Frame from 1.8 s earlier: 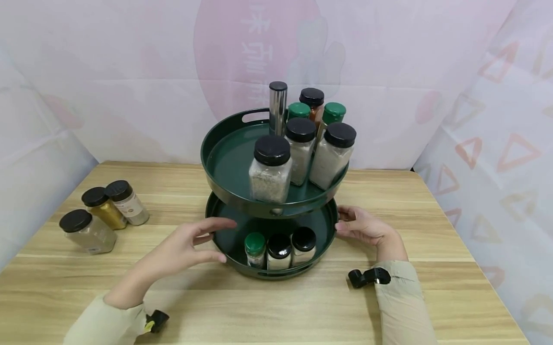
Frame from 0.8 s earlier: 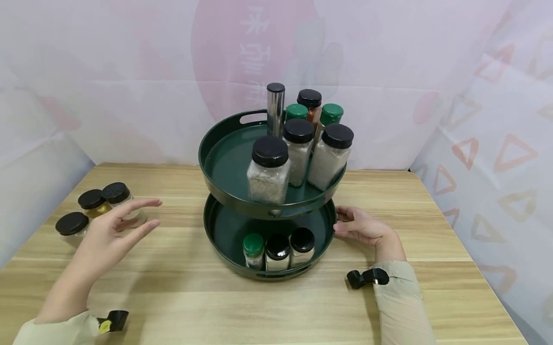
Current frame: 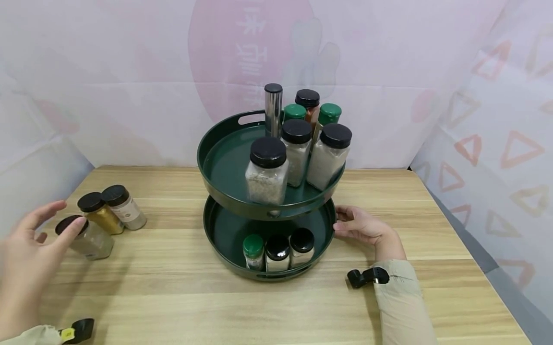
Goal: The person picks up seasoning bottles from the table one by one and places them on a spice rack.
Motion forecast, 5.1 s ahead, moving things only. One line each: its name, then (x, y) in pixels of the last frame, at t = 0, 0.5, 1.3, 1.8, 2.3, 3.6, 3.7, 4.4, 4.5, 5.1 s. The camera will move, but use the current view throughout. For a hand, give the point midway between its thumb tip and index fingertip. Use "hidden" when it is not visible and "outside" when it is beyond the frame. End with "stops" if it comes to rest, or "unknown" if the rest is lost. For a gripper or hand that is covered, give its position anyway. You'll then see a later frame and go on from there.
black-lidded jar of gray-brown spice: (87, 239) (87, 239) (87, 238) (91, 235) (107, 218) (192, 217) (198, 218) (225, 231) (227, 232) (233, 239)
left hand: (67, 208) (72, 221) (83, 239) (87, 234) (107, 222) (187, 218) (193, 219) (222, 230) (224, 232) (230, 244)

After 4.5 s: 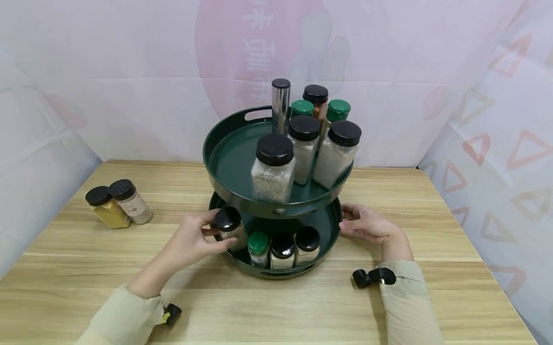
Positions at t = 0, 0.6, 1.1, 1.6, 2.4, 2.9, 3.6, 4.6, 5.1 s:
left hand: (228, 229) (234, 241) (235, 240) (233, 240) (200, 223) (165, 206) (99, 182) (96, 193) (106, 206)

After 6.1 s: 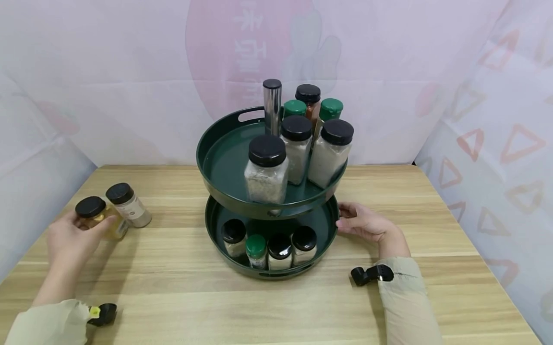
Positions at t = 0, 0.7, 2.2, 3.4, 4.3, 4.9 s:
black-lidded jar of yellow spice: (101, 218) (106, 218) (180, 210) (216, 213) (217, 217) (217, 218)
left hand: (104, 220) (107, 217) (175, 211) (212, 215) (214, 220) (215, 221)

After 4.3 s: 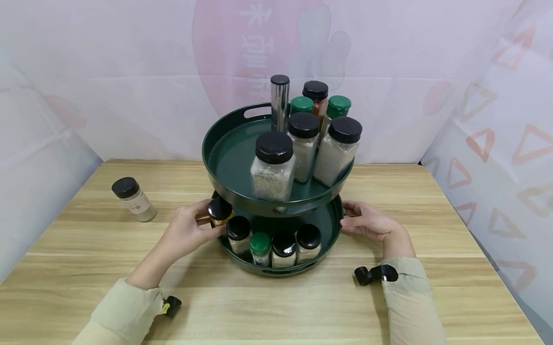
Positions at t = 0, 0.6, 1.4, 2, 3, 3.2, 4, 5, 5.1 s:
left hand: (219, 216) (219, 218) (211, 211) (158, 187) (124, 185) (125, 187) (134, 196) (135, 202) (134, 205)

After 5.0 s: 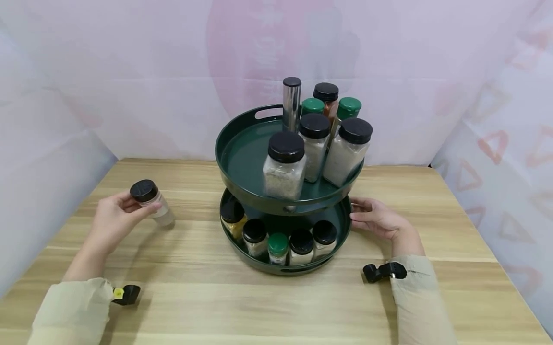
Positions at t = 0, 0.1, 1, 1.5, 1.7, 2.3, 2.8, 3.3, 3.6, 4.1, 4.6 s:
round black-capped shaker with white label: (152, 203) (151, 204) (161, 211) (168, 211) (172, 208) (185, 207) (189, 210) (192, 212) (194, 213) (201, 212) (212, 214)
left hand: (149, 199) (148, 202) (159, 209) (168, 210) (171, 208) (184, 207) (188, 210) (192, 213) (191, 214) (200, 212) (210, 215)
right hand: (340, 207) (341, 206) (338, 196) (347, 187) (347, 195) (341, 214) (341, 211) (342, 208) (341, 205) stops

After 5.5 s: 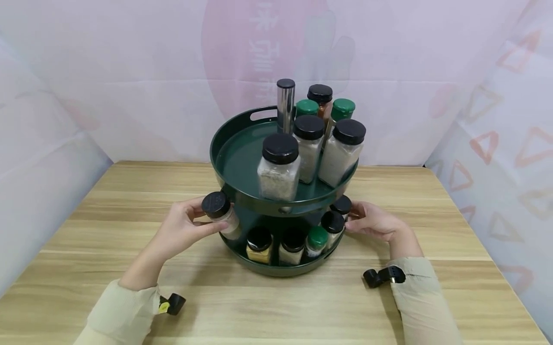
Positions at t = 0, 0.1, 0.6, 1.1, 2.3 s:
round black-capped shaker with white label: (222, 215) (225, 215) (231, 220) (236, 226) (235, 229)
left hand: (221, 214) (223, 214) (229, 219) (235, 231) (202, 201)
right hand: (333, 217) (333, 217) (333, 216) (333, 215) (350, 201)

